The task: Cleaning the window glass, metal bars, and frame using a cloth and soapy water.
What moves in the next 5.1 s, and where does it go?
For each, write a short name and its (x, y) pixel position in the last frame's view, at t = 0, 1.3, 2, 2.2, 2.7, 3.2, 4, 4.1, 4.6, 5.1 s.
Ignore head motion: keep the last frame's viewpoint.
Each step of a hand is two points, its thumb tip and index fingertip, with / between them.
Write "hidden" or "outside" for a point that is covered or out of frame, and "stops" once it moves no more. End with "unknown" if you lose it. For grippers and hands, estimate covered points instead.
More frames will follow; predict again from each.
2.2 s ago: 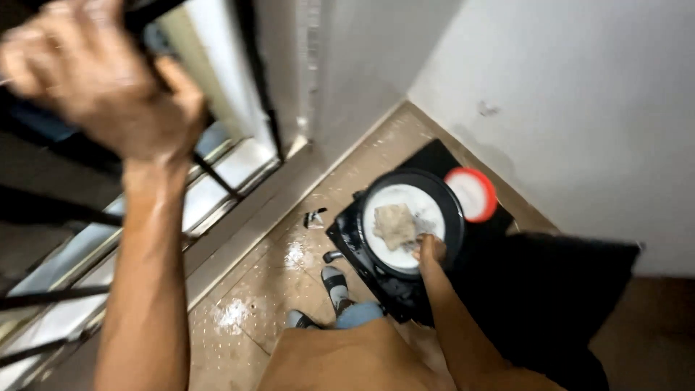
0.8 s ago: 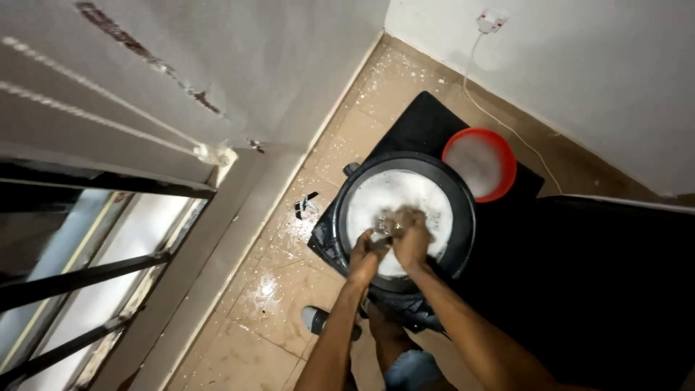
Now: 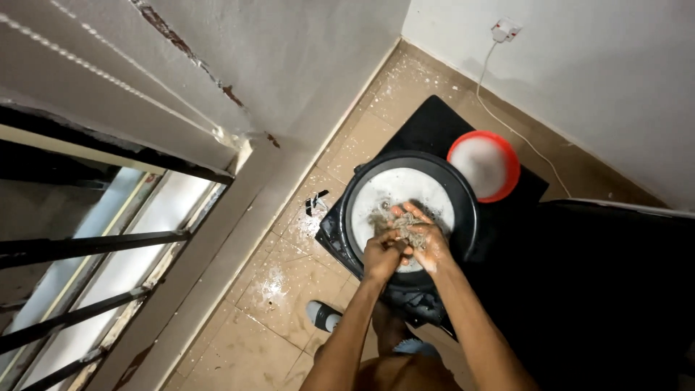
beige cleaning cloth: (406, 228) (346, 221) (235, 162) (215, 167) (235, 133) (228, 140) (224, 148) (217, 160) (225, 163) (224, 166)
left hand: (403, 242)/(402, 233) (90, 271)/(20, 276) (43, 227)/(77, 244) (39, 220)/(73, 242) (44, 215)/(71, 234) (35, 213)/(66, 226) (47, 213)/(74, 233) stops
right hand: (410, 226)/(405, 205) (358, 217)/(347, 213) (223, 159)/(242, 140) (209, 167)/(213, 149) (229, 127)/(235, 128) (220, 141)/(225, 131) (223, 147)/(223, 136) (223, 163)/(220, 149) (217, 173)/(229, 163) (216, 171)/(231, 155)

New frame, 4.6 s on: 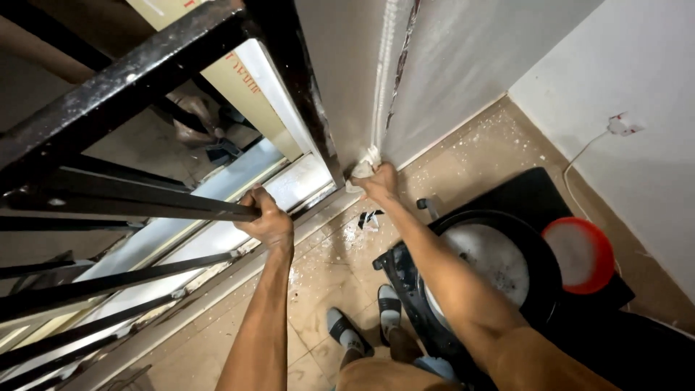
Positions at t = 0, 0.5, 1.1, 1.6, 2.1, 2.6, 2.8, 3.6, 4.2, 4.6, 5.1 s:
beige cleaning cloth: (361, 173) (358, 175) (358, 174) (379, 166) (365, 173) (404, 166) (399, 164) (377, 168) (370, 171) (357, 180) (375, 165)
right hand: (352, 180)/(363, 173) (351, 177)/(365, 167) (357, 177)/(355, 173) (371, 173)/(384, 159) (356, 178)/(369, 171) (391, 167)/(399, 164) (381, 164)/(399, 163) (376, 167)/(379, 155) (362, 178)/(368, 167) (358, 184)/(351, 173) (369, 158)/(374, 154)

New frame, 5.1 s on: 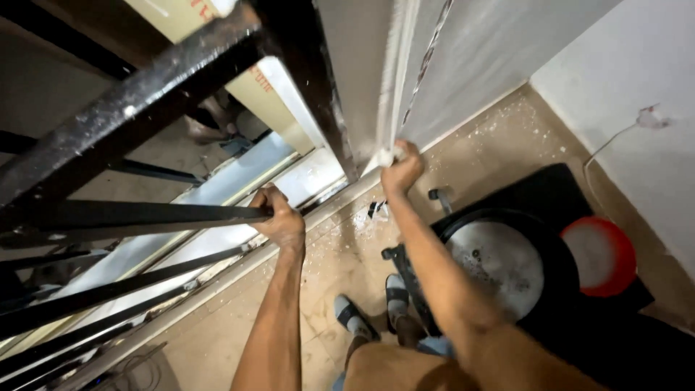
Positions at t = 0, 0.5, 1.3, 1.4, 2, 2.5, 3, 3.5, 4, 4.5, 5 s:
beige cleaning cloth: (391, 156) (366, 181) (366, 196) (388, 178) (399, 161) (347, 202) (367, 190) (357, 189) (298, 231) (331, 207) (287, 248)
left hand: (268, 186)/(282, 203) (264, 192)/(274, 212) (268, 193)/(278, 212) (269, 199)/(276, 219) (267, 202)/(278, 223) (266, 203)/(277, 222) (267, 206)/(276, 230) (262, 203)/(274, 218) (269, 205)/(273, 206) (215, 335)/(205, 331) (161, 335)/(155, 318)
right hand: (385, 149)/(390, 145) (370, 188)/(363, 173) (362, 191)/(363, 189) (391, 169)/(387, 173) (386, 172)/(391, 174) (373, 190)/(360, 190) (356, 187)/(352, 194) (369, 179)/(363, 178) (351, 186)/(349, 187) (337, 201)/(334, 199) (295, 234)/(292, 238)

